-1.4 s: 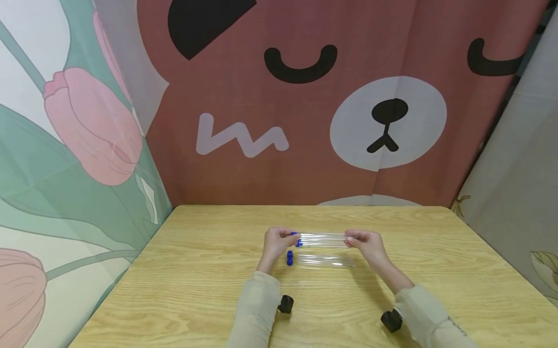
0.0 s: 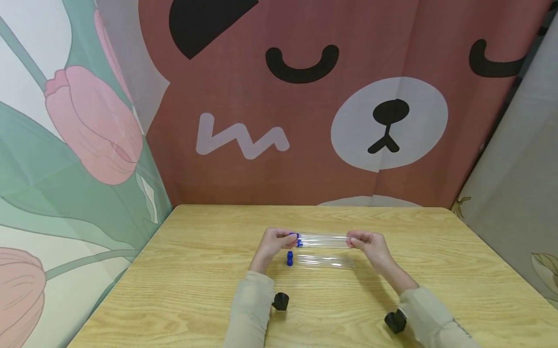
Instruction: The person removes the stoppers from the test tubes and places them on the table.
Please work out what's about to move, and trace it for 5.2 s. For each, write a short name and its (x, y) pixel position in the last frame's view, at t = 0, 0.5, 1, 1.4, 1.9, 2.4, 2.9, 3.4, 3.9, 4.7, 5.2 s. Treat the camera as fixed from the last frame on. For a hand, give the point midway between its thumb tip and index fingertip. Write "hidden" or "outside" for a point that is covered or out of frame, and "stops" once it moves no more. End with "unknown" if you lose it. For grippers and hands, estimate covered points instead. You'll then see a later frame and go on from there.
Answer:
clear test tube: (326, 238) (328, 238) (328, 239) (327, 242) (327, 243) (325, 245) (324, 247) stops
right hand: (352, 237) (355, 238) (354, 240) (352, 243) (350, 245) (346, 246) (346, 249) (347, 253) (346, 255) (345, 252) (344, 248)

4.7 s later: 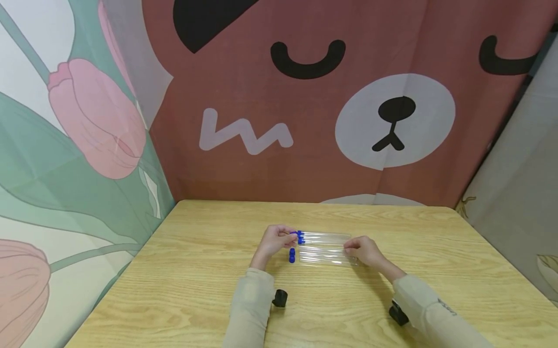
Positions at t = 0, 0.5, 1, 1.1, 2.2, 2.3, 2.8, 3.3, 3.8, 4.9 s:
blue stopper: (295, 233) (292, 229) (291, 223) (292, 223) (293, 234) (293, 235) (292, 243) stops
left hand: (299, 235) (297, 231) (297, 226) (297, 225) (298, 237) (298, 238) (297, 244) (297, 246) (299, 236) (301, 229)

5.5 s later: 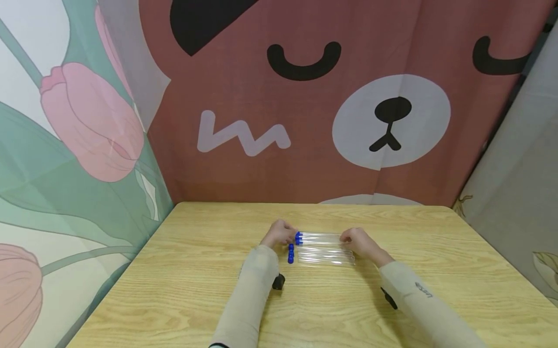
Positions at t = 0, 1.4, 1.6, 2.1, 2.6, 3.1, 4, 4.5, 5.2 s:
clear test tube: (324, 245) (326, 241) (326, 238) (329, 231) (326, 230) (324, 230) (323, 230) (324, 232) (327, 232)
blue stopper: (299, 243) (301, 244) (301, 241) (302, 228) (299, 228) stops
left hand: (299, 234) (296, 235) (295, 232) (294, 224) (296, 221) (301, 227) stops
right hand: (343, 245) (347, 239) (349, 236) (352, 232) (350, 232) (348, 233) (348, 233) (349, 233) (352, 234)

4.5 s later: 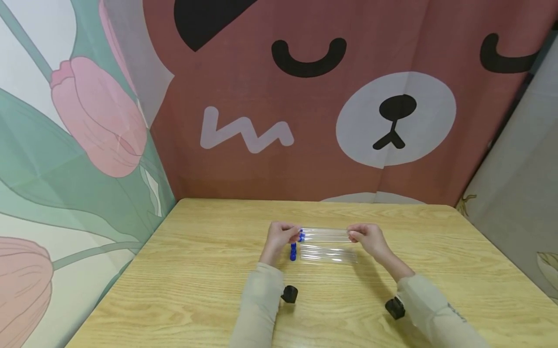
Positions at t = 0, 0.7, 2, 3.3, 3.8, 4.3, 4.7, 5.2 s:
clear test tube: (327, 230) (330, 230) (330, 237) (327, 244) stops
blue stopper: (299, 228) (300, 229) (298, 228) (298, 230) (297, 232) (289, 225) (291, 220) (294, 225)
right hand: (352, 232) (356, 232) (355, 237) (349, 244) (350, 246) (350, 243) (350, 239) (352, 238)

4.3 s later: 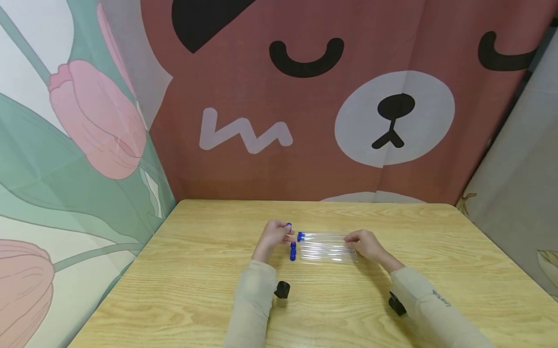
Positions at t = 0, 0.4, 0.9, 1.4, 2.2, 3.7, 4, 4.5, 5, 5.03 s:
blue stopper: (289, 225) (290, 220) (293, 225) (292, 231) (293, 237) stops
left hand: (293, 227) (295, 221) (298, 225) (295, 231) (295, 239) (296, 227) stops

